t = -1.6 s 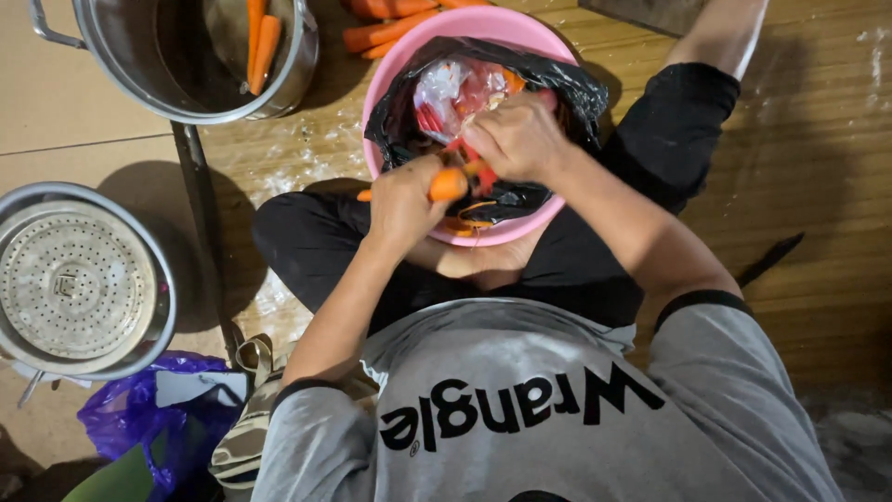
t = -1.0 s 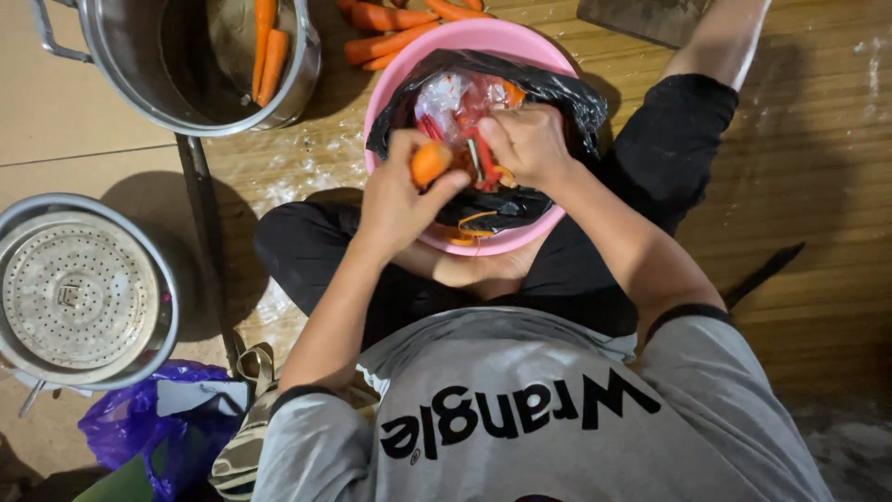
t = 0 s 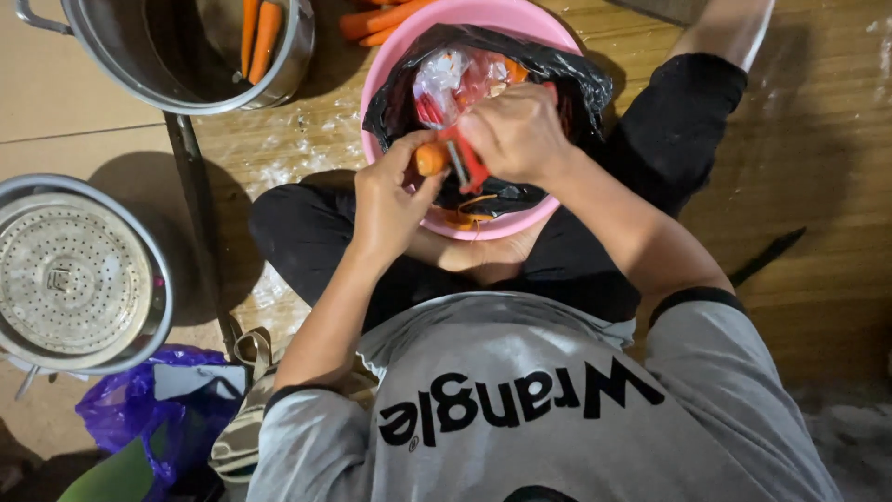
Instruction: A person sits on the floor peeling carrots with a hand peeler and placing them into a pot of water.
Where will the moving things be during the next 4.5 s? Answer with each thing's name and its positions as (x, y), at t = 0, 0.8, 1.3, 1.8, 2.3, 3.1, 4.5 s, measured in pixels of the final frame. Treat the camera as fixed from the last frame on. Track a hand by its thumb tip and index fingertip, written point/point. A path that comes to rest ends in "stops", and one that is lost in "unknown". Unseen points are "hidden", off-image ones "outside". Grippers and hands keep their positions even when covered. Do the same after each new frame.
red hand peeler: (466, 158) (435, 158) (445, 154) (485, 132) (473, 129) (434, 163) (429, 166)
tapered carrot: (432, 158) (397, 157) (411, 166) (396, 156) (402, 156) (403, 166) (411, 172)
left hand: (437, 177)/(429, 136) (398, 180)/(387, 134) (411, 191)/(402, 151) (389, 183)/(374, 140) (390, 188)/(380, 149) (409, 188)/(393, 156) (415, 193)/(405, 162)
right hand: (468, 115)/(492, 144) (424, 118)/(452, 132) (434, 118)/(461, 129) (493, 96)/(488, 97) (459, 122)/(471, 108) (429, 119)/(453, 133) (422, 124)/(444, 141)

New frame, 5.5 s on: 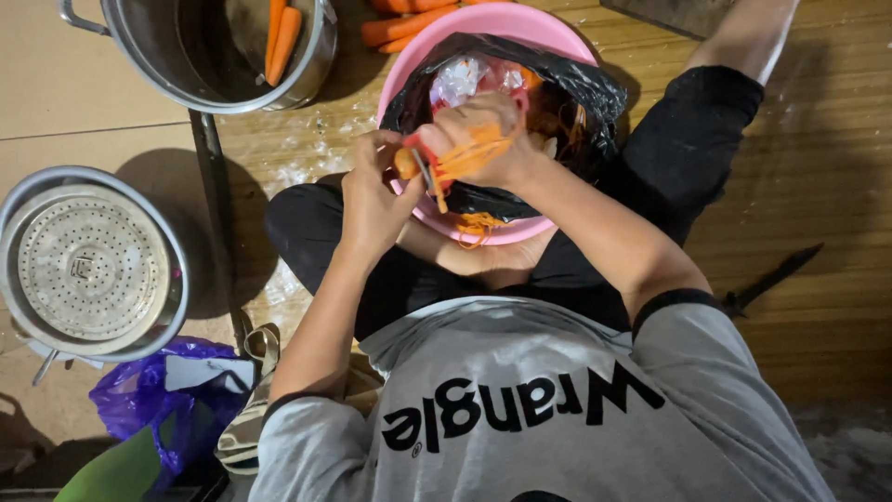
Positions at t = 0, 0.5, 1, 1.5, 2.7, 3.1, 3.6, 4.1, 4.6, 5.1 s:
red hand peeler: (429, 167) (497, 143) (428, 167) (466, 142) (461, 132) (492, 172) (554, 188) (524, 217) (524, 145) (479, 172)
tapered carrot: (406, 163) (421, 163) (409, 170) (398, 153) (401, 176) (193, 68) (243, 40) stops
tapered carrot: hidden hidden hidden hidden hidden hidden outside outside (442, 117) (441, 175)
left hand: (422, 176)/(394, 139) (414, 194)/(391, 161) (415, 186)/(402, 155) (401, 173)/(374, 142) (391, 208)/(373, 189) (222, 89)/(182, 59) outside outside (453, 154)/(453, 97) (468, 163)/(456, 163)
right hand: (414, 128)/(446, 142) (500, 125)/(508, 118) (418, 134)/(434, 138) (458, 113)/(481, 133) (466, 154)/(461, 142) (492, 144)/(508, 146) (511, 165)/(516, 161) (493, 196)/(520, 205) (542, 100)/(541, 166) (467, 136)/(489, 145)

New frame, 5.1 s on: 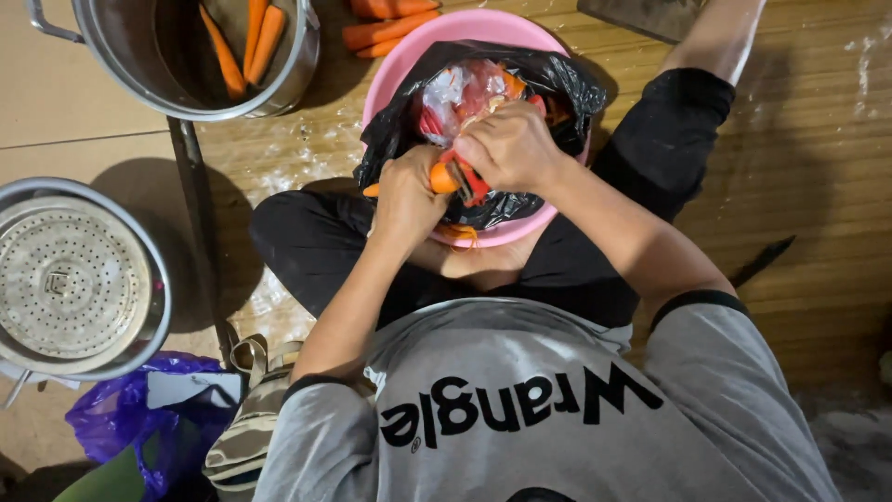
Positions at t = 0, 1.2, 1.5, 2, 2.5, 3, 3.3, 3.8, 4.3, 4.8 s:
red hand peeler: (467, 177) (476, 156) (470, 162) (442, 165) (491, 132) (463, 139) (452, 153) (492, 130) (464, 146) (415, 172)
tapered carrot: (429, 180) (447, 162) (436, 171) (406, 164) (406, 157) (413, 163) (404, 163) (416, 173) (417, 167) (389, 170)
left hand: (455, 168)/(444, 168) (453, 188)/(436, 149) (445, 194)/(429, 155) (414, 187)/(397, 137) (397, 196)/(389, 155) (405, 196)/(389, 166) (404, 188)/(384, 154) (408, 191)/(387, 155) (414, 198)/(402, 160) (401, 189)/(382, 152)
right hand: (454, 141)/(476, 150) (476, 120)/(500, 136) (465, 128)/(484, 144) (439, 127)/(460, 137) (495, 100)/(510, 121) (449, 121)/(477, 120) (448, 121)/(468, 129) (500, 100)/(518, 126) (453, 120)/(468, 129) (409, 135)/(440, 148)

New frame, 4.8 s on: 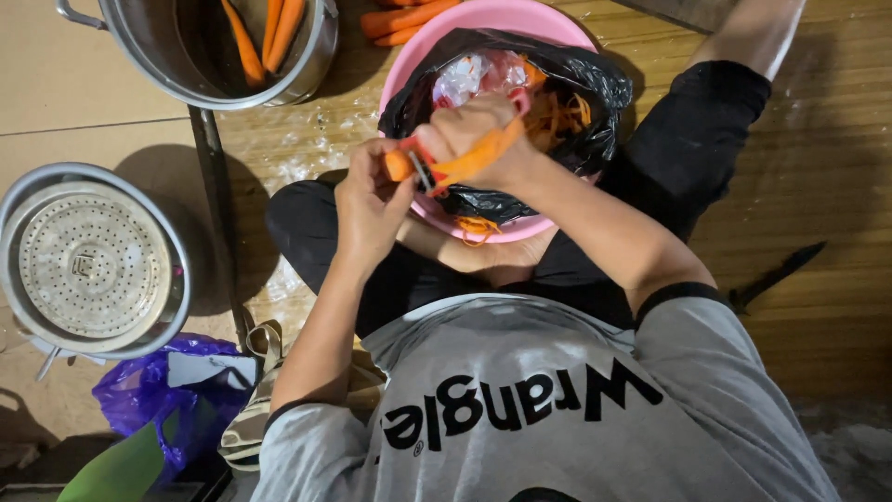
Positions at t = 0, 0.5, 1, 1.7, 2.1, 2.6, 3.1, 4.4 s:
red hand peeler: (425, 167) (489, 135) (478, 135) (475, 144) (476, 141) (448, 169) (541, 173) (527, 140)
tapered carrot: (399, 165) (410, 154) (417, 160) (414, 163) (404, 160) (421, 201) outside (301, 45)
long slender carrot: hidden hidden hidden hidden hidden hidden outside (482, 170)
left hand: (411, 185)/(392, 146) (407, 187)/(388, 157) (412, 195)/(396, 158) (402, 199)/(389, 164) (378, 158)/(366, 131) (411, 168)/(427, 174) (214, 9)/outside (474, 180)/(481, 148)
right hand: (420, 130)/(451, 143) (466, 138)/(500, 121) (475, 104)/(502, 128) (473, 115)/(498, 133) (480, 103)/(500, 136) (439, 127)/(468, 141) (507, 153)/(516, 150) (526, 106)/(511, 137)

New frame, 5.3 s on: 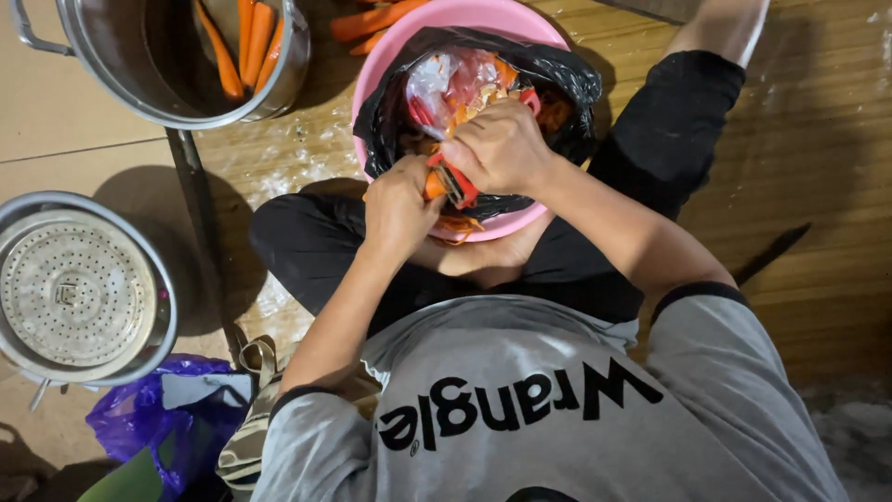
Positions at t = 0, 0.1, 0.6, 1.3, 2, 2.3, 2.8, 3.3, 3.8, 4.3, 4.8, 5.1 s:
red hand peeler: (456, 181) (459, 174) (482, 122) (447, 164) (481, 125) (468, 137) (427, 171) (426, 173) (464, 140) (489, 122) (416, 171) (450, 145)
long slender carrot: (433, 184) (434, 187) (427, 153) (427, 166) (420, 158) (404, 150) (402, 172) (407, 175) (407, 162) (400, 160) (399, 173) (414, 165)
left hand: (445, 187)/(429, 180) (447, 191)/(430, 187) (446, 163)/(435, 124) (430, 186)/(425, 143) (407, 198)/(391, 162) (394, 184)/(386, 149) (406, 191)/(393, 153) (412, 191)/(398, 160) (398, 194)/(372, 174) (389, 193)/(368, 167) (406, 188)/(388, 163) (413, 197)/(389, 175)
right hand: (443, 144)/(466, 151) (453, 141)/(474, 150) (489, 90)/(505, 122) (442, 119)/(457, 130) (482, 88)/(505, 120) (479, 102)/(496, 127) (412, 128)/(439, 143) (414, 130)/(438, 143) (467, 105)/(478, 115) (492, 89)/(512, 117) (403, 131)/(435, 146) (439, 105)/(467, 123)

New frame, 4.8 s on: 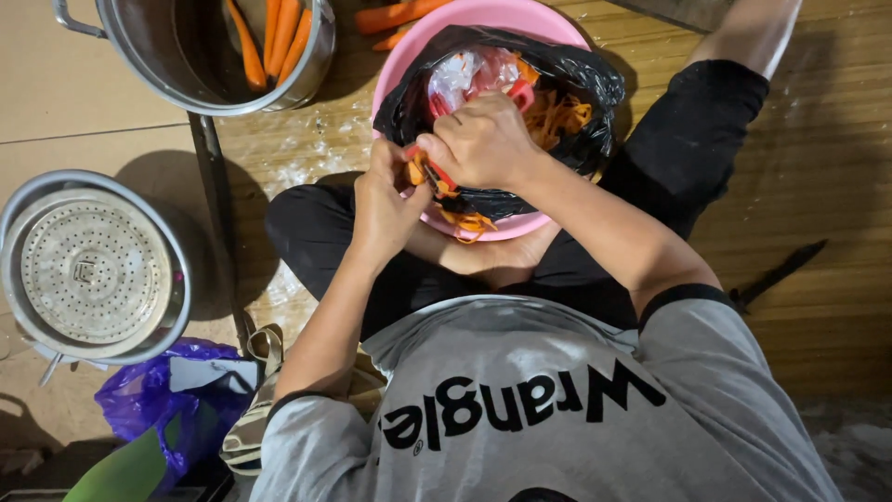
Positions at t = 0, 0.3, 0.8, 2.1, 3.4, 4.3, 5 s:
red hand peeler: (433, 169) (469, 144) (501, 125) (447, 165) (458, 157) (440, 169) (463, 157)
left hand: (422, 186)/(406, 160) (429, 196)/(407, 172) (413, 193)/(375, 175) (432, 189)/(416, 168) (420, 183)/(400, 150) (422, 184)/(402, 154) (416, 184)/(390, 146)
right hand: (423, 128)/(454, 145) (460, 103)/(486, 123) (506, 89)/(530, 127) (442, 126)/(461, 140) (451, 122)/(471, 138) (418, 137)/(453, 149) (444, 144)/(453, 127)

